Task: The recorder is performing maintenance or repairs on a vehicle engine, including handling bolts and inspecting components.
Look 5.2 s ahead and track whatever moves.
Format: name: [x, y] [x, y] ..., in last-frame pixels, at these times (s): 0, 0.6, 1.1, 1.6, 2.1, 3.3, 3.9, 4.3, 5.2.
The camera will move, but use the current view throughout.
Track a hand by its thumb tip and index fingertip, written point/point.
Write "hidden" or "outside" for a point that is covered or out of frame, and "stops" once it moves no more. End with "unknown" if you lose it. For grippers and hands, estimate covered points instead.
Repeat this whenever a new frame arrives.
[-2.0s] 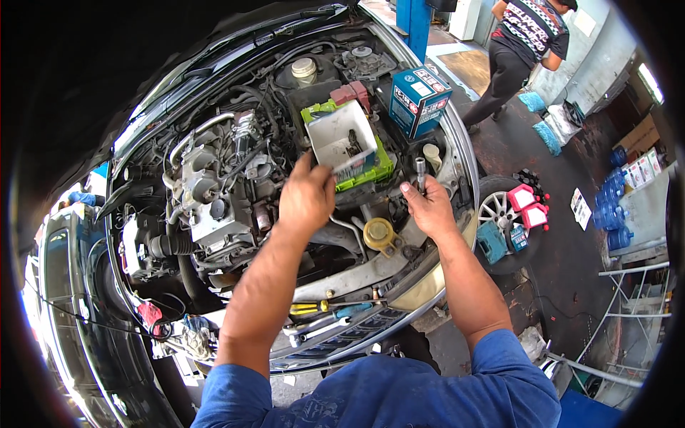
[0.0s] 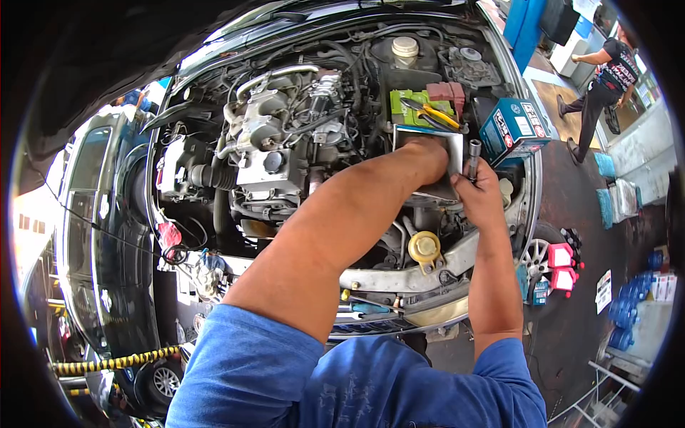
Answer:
open teal and white cardboard filter box: [428, 160] [418, 150] [421, 149] [422, 148] [429, 144] [427, 134] stops
chrome socket wrench: [473, 160] [467, 148] [468, 148] [470, 147] [468, 122] [398, 248] [411, 260] [409, 264] [400, 259]
small metal bolt: hidden hidden hidden hidden hidden [312, 183] [252, 83] hidden hidden
left hand: [431, 170]/[433, 161] [420, 153]/[418, 147] [431, 165]/[435, 163] [435, 161]/[436, 156] [431, 131]/[430, 123] [310, 188]/[314, 177] [254, 82]/[251, 81] [262, 85]/[258, 83] [257, 84]/[256, 84]
right hand: [452, 176]/[460, 175] [448, 167]/[455, 167] [449, 165]/[455, 165] [449, 163]/[454, 161] [453, 136]/[455, 138] [383, 258]/[384, 255] [398, 267]/[397, 264] [397, 269]/[397, 267] [388, 268]/[388, 266]

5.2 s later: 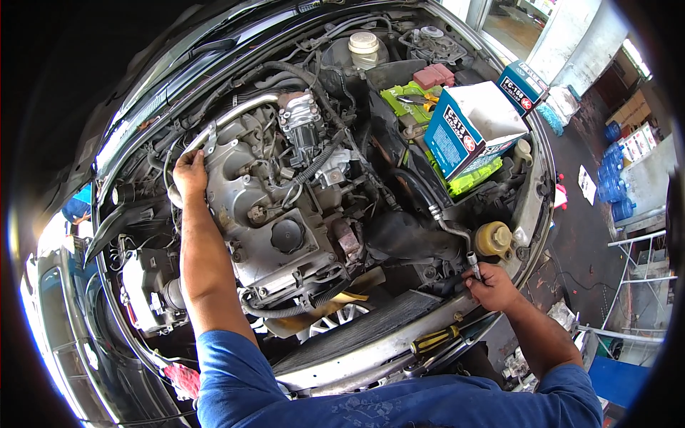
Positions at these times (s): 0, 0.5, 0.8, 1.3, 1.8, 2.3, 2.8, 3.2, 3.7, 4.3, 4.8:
chrome socket wrench: [474, 266] [469, 265] [475, 265] [478, 260] [472, 261] [478, 261] [487, 262] [491, 258] [493, 254] [490, 263] [480, 269]
left hand: [199, 152]/[197, 152] [193, 153]/[191, 149] [195, 157]/[187, 144] [439, 267]/[431, 253] [467, 276]/[458, 276] [205, 149]/[200, 150] [215, 146]/[209, 142] [215, 146]/[215, 140] [217, 142]/[214, 138] [216, 142]/[210, 139] [208, 144]/[200, 136]
right hand: [468, 282]/[465, 280] [465, 282]/[462, 280] [468, 282]/[466, 279] [464, 279]/[468, 269] [457, 284]/[468, 271] [463, 282]/[473, 272] [472, 282]/[480, 272] [477, 276]/[483, 266] [479, 273]/[483, 259] [476, 279]/[482, 270] [466, 284]/[474, 277]

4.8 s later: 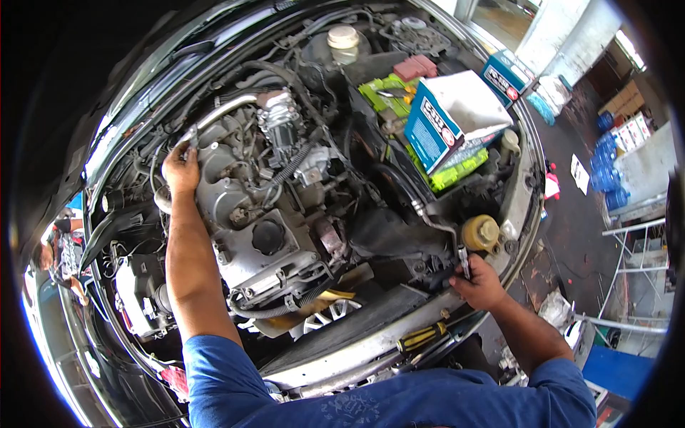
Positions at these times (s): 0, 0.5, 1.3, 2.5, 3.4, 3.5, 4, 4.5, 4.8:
open teal and white cardboard filter box: [456, 120] [456, 120] [455, 127] [446, 148] [437, 107] [438, 108] [442, 107] stops
chrome socket wrench: [464, 263] [548, 120] [524, 107] [508, 139] [495, 71] [496, 73] [485, 67] [520, 127] [486, 208]
left hand: [183, 151]/[175, 143] [182, 154]/[176, 144] [185, 153]/[175, 139] [178, 157]/[167, 140] [178, 154]/[162, 146] [176, 155]/[160, 151] [160, 156]/[149, 152] [167, 153]/[154, 149] [168, 155]/[155, 150]
right hand: [451, 280]/[459, 273] [524, 116]/[525, 121] [501, 115]/[503, 111] [492, 144]/[502, 145] [480, 88]/[485, 90] [481, 89]/[488, 92] [477, 74]/[484, 82] [525, 149]/[507, 149] [494, 227]/[479, 229]

